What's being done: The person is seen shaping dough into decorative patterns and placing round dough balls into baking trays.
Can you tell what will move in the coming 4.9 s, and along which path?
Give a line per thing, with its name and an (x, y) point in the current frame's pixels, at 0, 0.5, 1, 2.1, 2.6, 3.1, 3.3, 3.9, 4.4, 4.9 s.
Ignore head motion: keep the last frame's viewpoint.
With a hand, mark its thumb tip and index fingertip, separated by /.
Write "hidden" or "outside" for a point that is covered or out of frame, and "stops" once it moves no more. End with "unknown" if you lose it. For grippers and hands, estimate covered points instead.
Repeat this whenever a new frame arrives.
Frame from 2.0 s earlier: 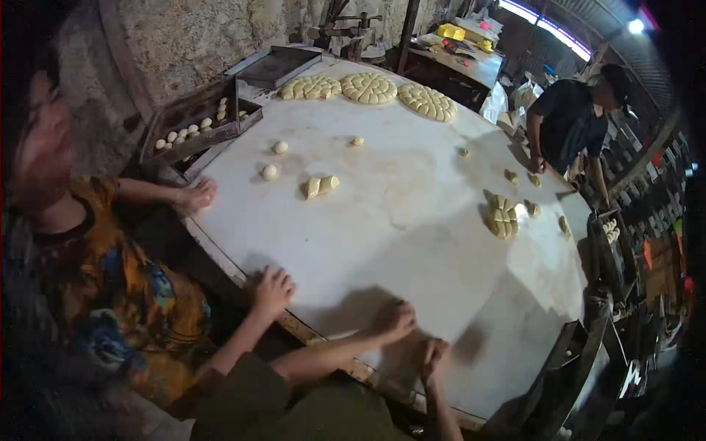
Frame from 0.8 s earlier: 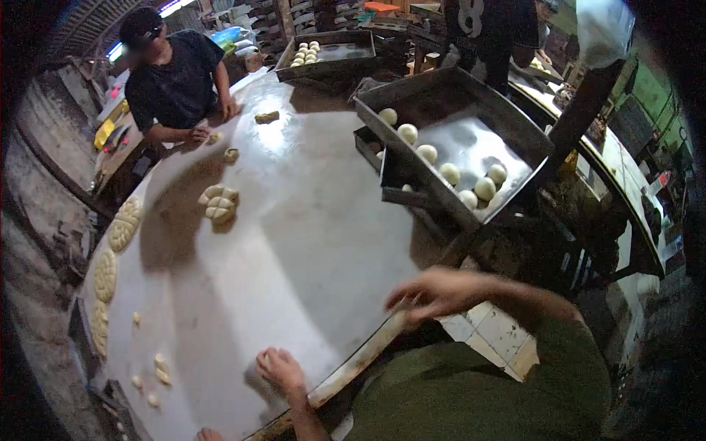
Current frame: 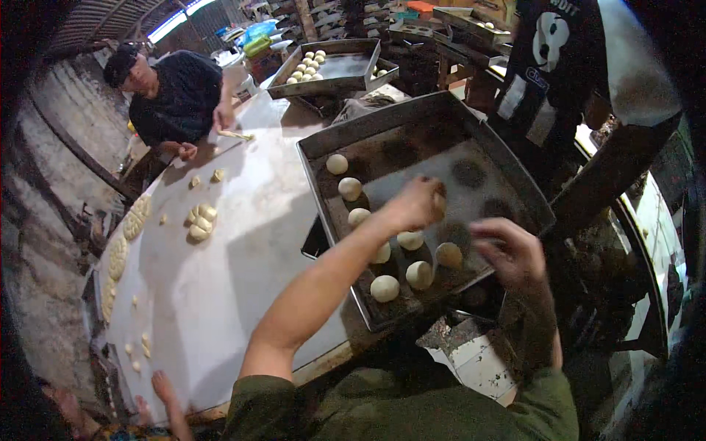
round dough ball: (438, 204) (435, 225) stops
round dough ball: hidden hidden hidden hidden (276, 413) (281, 328) (329, 344) (270, 312) (253, 316) (275, 324)
round dough ball: hidden hidden hidden (249, 361) (198, 376) (215, 357) (226, 379) (212, 340) (216, 334) (234, 337)
left hand: (438, 216)/(439, 185) (258, 247)/(255, 240) (210, 294)/(200, 290) (234, 362)/(235, 364) (188, 378)/(195, 377) (220, 349)/(218, 347) (224, 371)/(220, 369) (212, 337)/(208, 339) (216, 334)/(214, 336) (229, 340)/(227, 341)
right hand: (477, 243)/(476, 227) (379, 382)/(376, 382) (255, 290)/(255, 278) (242, 344)/(240, 330) (275, 408)/(276, 401) (295, 322)/(298, 312) (323, 334)/(325, 321) (266, 314)/(270, 310) (253, 320)/(256, 318) (277, 320)/(280, 312)

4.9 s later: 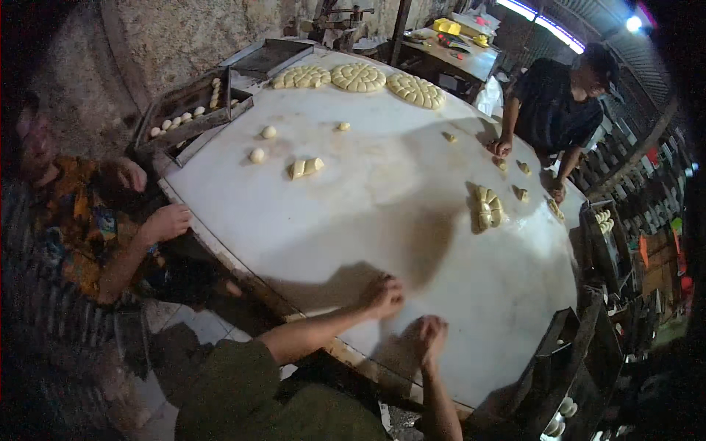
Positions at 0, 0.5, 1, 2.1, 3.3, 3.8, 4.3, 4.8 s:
cluster of cut dough pieces: (488, 207) (488, 207) (488, 207) (488, 207) (447, 293) (464, 224) (434, 99) (419, 176)
round dough ball: (431, 331) (412, 387) (608, 376) (575, 377) (575, 377) (575, 377) hidden hidden
round dough ball: (389, 294) (332, 297) (478, 328) (580, 384) (580, 384) (580, 384) hidden hidden
round dough ball: hidden hidden hidden hidden hidden outside outside (402, 375)
left hand: (386, 293)/(384, 291) (348, 302)/(352, 292) (497, 340)/(504, 325) (378, 275)/(372, 256) (438, 320)/(447, 330) (487, 198)/(486, 205) (445, 83)/(461, 104) (407, 383)/(424, 362)
right hand: (430, 327)/(433, 322) (407, 387)/(409, 379) (591, 376)/(597, 371) (449, 358)/(451, 351) (428, 357)/(436, 351) outside outside (385, 383)/(422, 363)

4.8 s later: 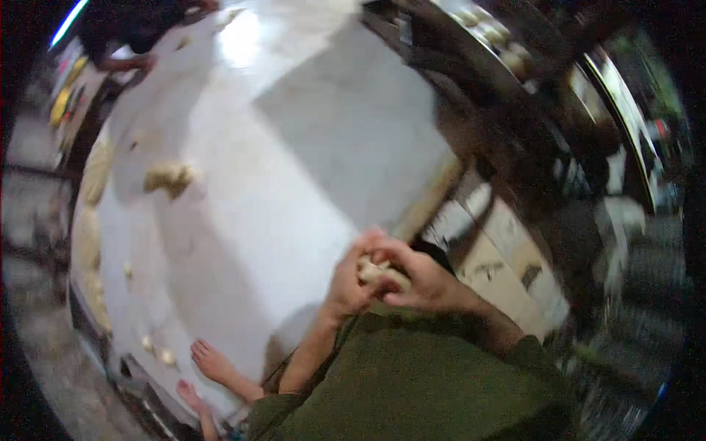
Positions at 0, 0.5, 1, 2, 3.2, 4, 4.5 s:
round dough ball: (381, 273) (457, 254) (412, 148) (368, 161) (376, 170) (391, 178) (345, 180)
round dough ball: hidden (272, 293) (309, 293) (284, 243) (284, 291) (268, 271) (289, 221)
left hand: (391, 276)/(375, 232) (244, 301)/(256, 291) (301, 285)/(296, 286) (286, 228)/(275, 229) (288, 270)/(283, 273) (275, 251)/(271, 254) (294, 226)/(290, 230)
right hand: (384, 297)/(371, 246) (454, 246)/(432, 238) (392, 154)/(385, 144) (361, 154)/(364, 161) (357, 179)/(354, 176) (387, 155)/(378, 161) (344, 180)/(337, 181)

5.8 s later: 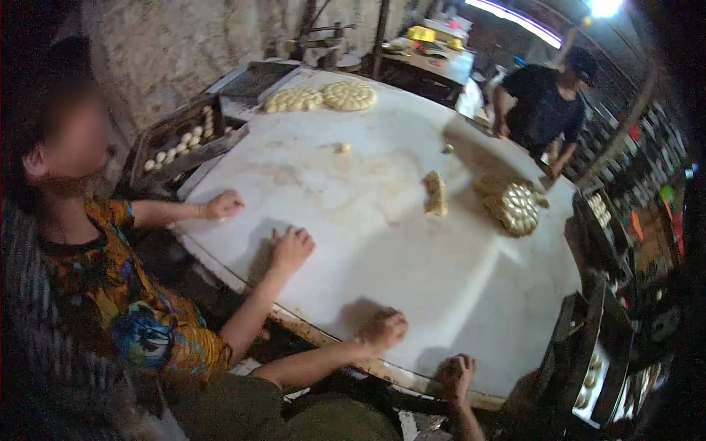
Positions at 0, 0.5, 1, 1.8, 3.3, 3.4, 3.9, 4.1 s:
round dough ball: (459, 372) (463, 394) (599, 334) stops
round dough ball: (390, 327) (387, 316) (584, 326) (603, 340) stops
round dough ball: hidden hidden hidden hidden (480, 354) (511, 319) (486, 354) (474, 328)
round dough ball: hidden hidden hidden hidden hidden (479, 367) (369, 305) (406, 295)
left hand: (411, 322)/(406, 322) (397, 321)/(399, 313) (580, 334)/(585, 312) (515, 260)/(512, 253) (475, 355)/(473, 349) (487, 362)/(480, 356) (385, 300)/(380, 289) (418, 297)/(409, 293)
right hand: (458, 354)/(458, 352) (478, 398)/(479, 389) (619, 329)/(618, 328) (553, 401)/(540, 400) (479, 347)/(485, 345) (508, 305)/(511, 313) (481, 340)/(483, 337) (468, 325)/(472, 321)

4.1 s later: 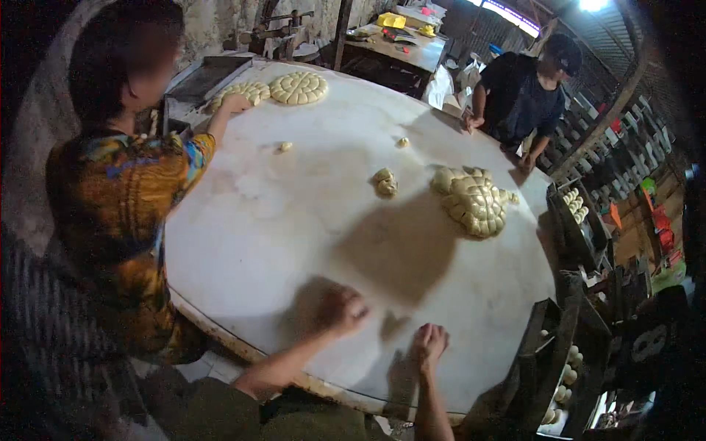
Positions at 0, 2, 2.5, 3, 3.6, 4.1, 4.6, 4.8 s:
cluster of cut dough pieces: (385, 182) (385, 182) (385, 182) (385, 182) (385, 182) (385, 182) (388, 179) (376, 200)
round dough ball: (431, 340) (420, 356) (387, 340) (610, 367) (586, 337) stops
round dough ball: (349, 309) (288, 293) (323, 304) (361, 326) (582, 330) hidden hidden hidden
left hand: (362, 312)/(353, 306) (315, 296)/(310, 290) (330, 300)/(326, 299) (364, 324)/(357, 314) (582, 327)/(585, 312) (399, 242)/(392, 231) (337, 257)/(324, 235) (333, 255)/(322, 236)
right hand: (423, 338)/(428, 332) (415, 349)/(411, 342) (376, 336)/(382, 328) (606, 372)/(608, 358) (646, 360)/(643, 352) (515, 410)/(498, 418) (380, 188)/(400, 176) (374, 197)/(375, 196)

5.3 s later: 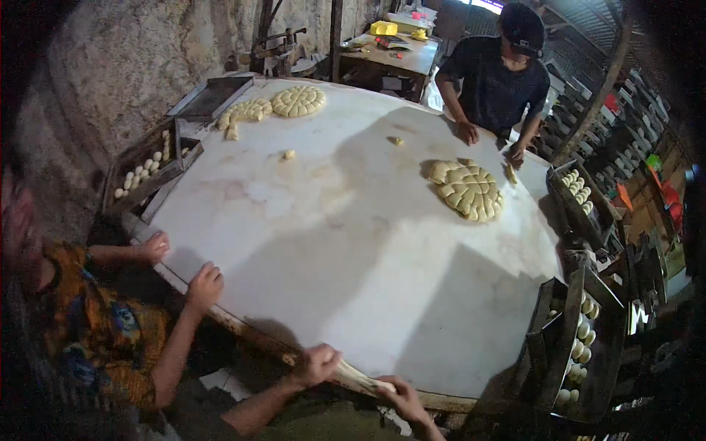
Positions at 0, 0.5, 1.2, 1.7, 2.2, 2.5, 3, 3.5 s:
round dough ball: (385, 387) (418, 324) (435, 366) (412, 322) (542, 394) (584, 405) stops
round dough ball: (328, 361) (341, 291) (302, 293) (347, 270) (327, 291) (481, 341) (577, 404) (579, 403)
left hand: (328, 348)/(326, 348) (353, 293)/(347, 285) (327, 297)/(322, 292) (355, 279)/(349, 277) (341, 291)/(336, 286) (490, 337)/(486, 325) (583, 401)/(591, 388) (566, 398)/(575, 391)
right hand: (382, 380)/(381, 373) (404, 320)/(409, 313) (414, 346)/(415, 337) (406, 318)/(409, 316) (543, 414)/(558, 399) (604, 403)/(607, 399) outside (577, 403)/(580, 395)

